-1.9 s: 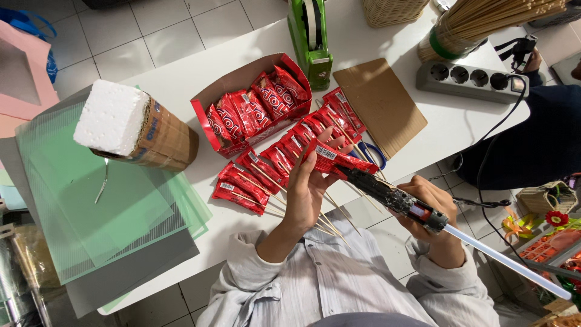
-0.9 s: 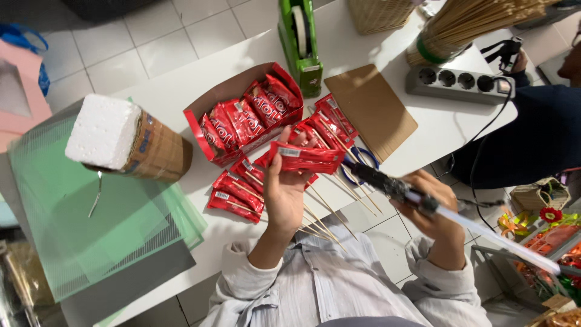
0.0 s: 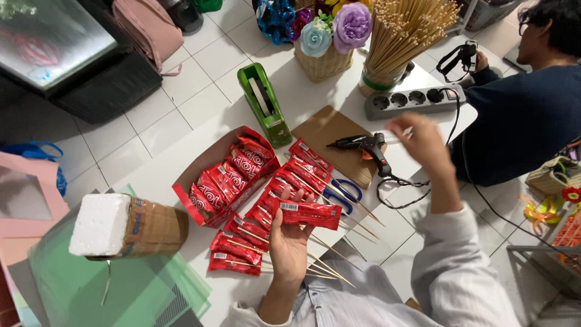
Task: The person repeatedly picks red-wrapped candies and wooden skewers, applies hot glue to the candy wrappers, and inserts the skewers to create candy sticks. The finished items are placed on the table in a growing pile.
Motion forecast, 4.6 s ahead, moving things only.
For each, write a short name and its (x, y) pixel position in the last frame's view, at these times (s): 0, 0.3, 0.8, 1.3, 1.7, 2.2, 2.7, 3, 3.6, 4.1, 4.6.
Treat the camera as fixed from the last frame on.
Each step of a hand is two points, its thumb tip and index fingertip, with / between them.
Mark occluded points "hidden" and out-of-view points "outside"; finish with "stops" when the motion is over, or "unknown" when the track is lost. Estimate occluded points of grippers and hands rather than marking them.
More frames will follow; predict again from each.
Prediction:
red-wrapped candy bar: (309, 214) (314, 215) (318, 217) (318, 217) (317, 217) (315, 219) (315, 220) (315, 220) (312, 220) (312, 221) (285, 216)
wooden skewer: hidden hidden hidden hidden hidden hidden hidden hidden (413, 114) (338, 108) (351, 127)
left hand: (279, 211)/(287, 190) (284, 211)/(293, 189) (288, 212)/(297, 191) (289, 212)/(299, 191) (288, 212)/(298, 190) (285, 214)/(295, 192) (284, 215)/(295, 192) (284, 216)/(294, 193) (281, 216)/(292, 193) (280, 217)/(290, 194) (254, 220)/(262, 194)
right hand: (390, 125)/(390, 127) (398, 38)/(407, 24) (400, 37)/(404, 23) (405, 30)/(409, 31) outside/(431, 2) (401, 36)/(422, 25) (426, 33)/(423, 33) (442, 16)/(443, 19) (415, 149)/(442, 154) (341, 98)/(347, 84) (358, 133)/(352, 127)

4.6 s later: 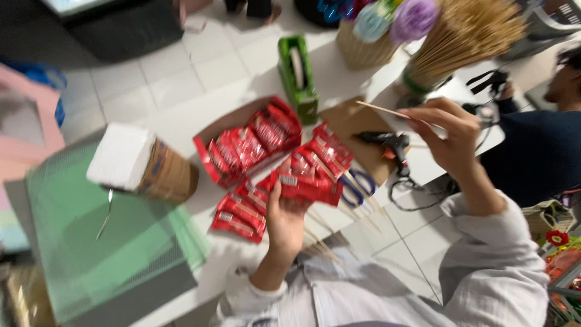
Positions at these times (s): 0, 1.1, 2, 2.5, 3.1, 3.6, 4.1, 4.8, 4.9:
red-wrapped candy bar: (307, 188) (274, 180) (237, 184) (248, 183) (277, 187) (281, 190) (268, 187) stops
wooden skewer: (399, 114) (315, 184) (282, 178) (294, 180) (321, 204) (321, 211) (313, 200) (315, 196) (316, 196)
left hand: (277, 184)/(287, 163) (244, 180)/(252, 157) (207, 190)/(212, 166) (217, 187)/(225, 163) (259, 184)/(269, 166) (275, 198)/(267, 166) (242, 192)/(249, 161) (233, 189)/(248, 163) (233, 188)/(247, 162)
right hand: (404, 122)/(401, 115) (331, 185)/(327, 180) (314, 96)/(314, 96) (315, 109)/(320, 113) (289, 197)/(285, 180) (307, 172)/(323, 160) (306, 86)/(306, 90) (314, 103)/(319, 105) (320, 106)/(323, 108)

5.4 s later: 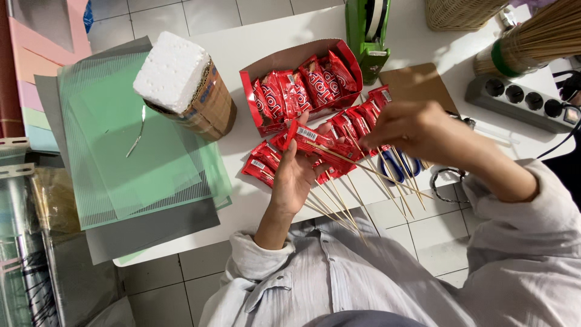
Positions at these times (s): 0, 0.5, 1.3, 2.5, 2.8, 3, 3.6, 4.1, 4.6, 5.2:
red-wrapped candy bar: (322, 147) (320, 150) (330, 145) (335, 144) (327, 149) (324, 148) (338, 135) (341, 134) (343, 133) (354, 130)
wooden skewer: (370, 170) (370, 175) (379, 156) (375, 172) (364, 170) (362, 168) (373, 166) (377, 165) (378, 167) (387, 166)
left hand: (294, 142)/(304, 114) (327, 164)/(310, 126) (321, 161)/(299, 117) (319, 89)/(309, 74) (313, 102)/(310, 91) (307, 116)/(308, 106) (268, 181)/(257, 158) (307, 181)/(301, 161) (333, 184)/(326, 164) (351, 184)/(344, 159)
right hand: (378, 137)/(364, 139) (338, 161)/(341, 142) (405, 174)/(394, 164) (392, 182)/(385, 173) (376, 182)/(379, 179) (376, 181)/(377, 179) (385, 177)/(384, 179) (390, 179)/(389, 180) (391, 181)/(391, 182) (399, 179)/(398, 182)

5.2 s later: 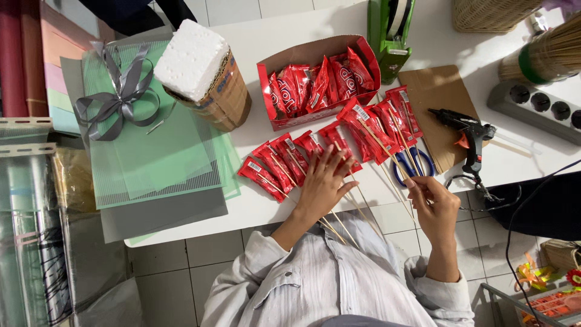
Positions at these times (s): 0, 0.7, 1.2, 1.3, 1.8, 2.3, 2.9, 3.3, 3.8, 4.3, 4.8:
red-wrapped candy bar: (368, 127) (390, 120) (418, 117) (424, 118) (460, 120) (470, 122) (443, 119) (379, 133) (368, 127) stops
wooden skewer: (399, 166) (417, 159) (446, 160) (452, 160) (478, 166) (486, 169) (469, 163) (417, 163) (394, 167) stops
red-wrapped candy bar: (320, 84) (320, 84) (320, 84) (320, 84) (320, 84) (320, 84) (320, 84) (320, 84) (319, 83) (348, 100) (401, 188)
left hand: (361, 182)/(356, 156) (378, 177)/(367, 149) (400, 177)/(388, 142) (399, 177)/(386, 143) (410, 182)/(410, 145) (419, 187)/(422, 154) (399, 187)/(397, 155) (336, 142)/(322, 110) (319, 104)/(305, 100) (320, 112)/(318, 112) (354, 193)/(360, 190)
right hand: (410, 181)/(409, 183) (427, 180)/(424, 180) (447, 182)/(443, 181) (451, 182)/(447, 182) (468, 186)/(464, 186) (473, 188)/(468, 188) (458, 182)/(454, 178) (419, 180)/(413, 173) (400, 178)/(401, 177) (444, 176)/(445, 172) (442, 199)/(427, 197)

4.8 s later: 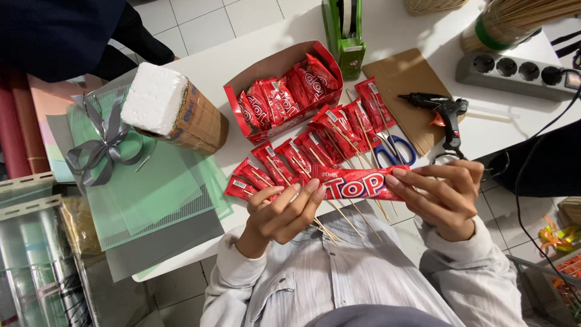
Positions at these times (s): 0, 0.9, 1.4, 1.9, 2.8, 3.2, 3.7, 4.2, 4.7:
black hot glue gun: (443, 106) (445, 114) (513, 147) (474, 206) (467, 198) (483, 161) (448, 100) stops
red-wrapped candy bar: (360, 184) (369, 166) (384, 152) (391, 147) (380, 134) (364, 128) (358, 133) (379, 146) (395, 151)
left hand: (317, 198)/(324, 193) (349, 168)/(353, 153) (354, 142)/(356, 154) (362, 145)/(363, 164) (350, 136)/(364, 132) (336, 132)/(346, 130) (327, 135)/(337, 120) (345, 143)/(354, 131) (361, 146)/(374, 142)
right hand: (398, 188)/(387, 189) (439, 132)/(455, 129) (485, 161)/(495, 154) (467, 215)/(475, 196) (468, 197)/(474, 197) (466, 176)/(472, 160) (452, 116)/(460, 119) outside outside

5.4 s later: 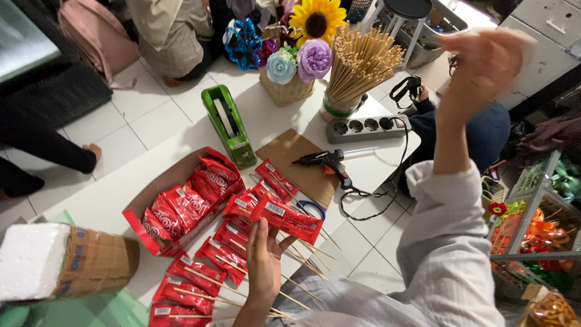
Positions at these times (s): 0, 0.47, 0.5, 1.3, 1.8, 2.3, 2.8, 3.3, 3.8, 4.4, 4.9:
red-wrapped candy bar: (288, 218) (275, 223) (275, 223) (224, 227) (199, 236) (170, 254) (168, 255) (182, 251) (210, 248) (221, 246) (203, 256)
wooden skewer: hidden (314, 165) (313, 165) (262, 230) (242, 239) (232, 248) (229, 249) (238, 255) (255, 269) (264, 268) (255, 271)
left hand: (263, 222)/(274, 222) (253, 228)/(263, 226) (251, 228)/(261, 221) (201, 239)/(209, 226) (171, 245)/(186, 232) (139, 276)/(149, 250) (134, 271)/(145, 253) (149, 268)/(162, 245) (192, 254)/(202, 239) (215, 255)/(215, 242) (183, 272)/(186, 273)
right hand: (456, 43)/(444, 49) (327, 155)/(332, 145) (320, 158)/(326, 144) (278, 232)/(271, 229) (256, 249)/(244, 230) (230, 134)/(233, 137) (238, 149)/(244, 151) (246, 153)/(244, 153) (222, 264)/(182, 251) (227, 241)/(246, 219) (227, 136)/(237, 139)

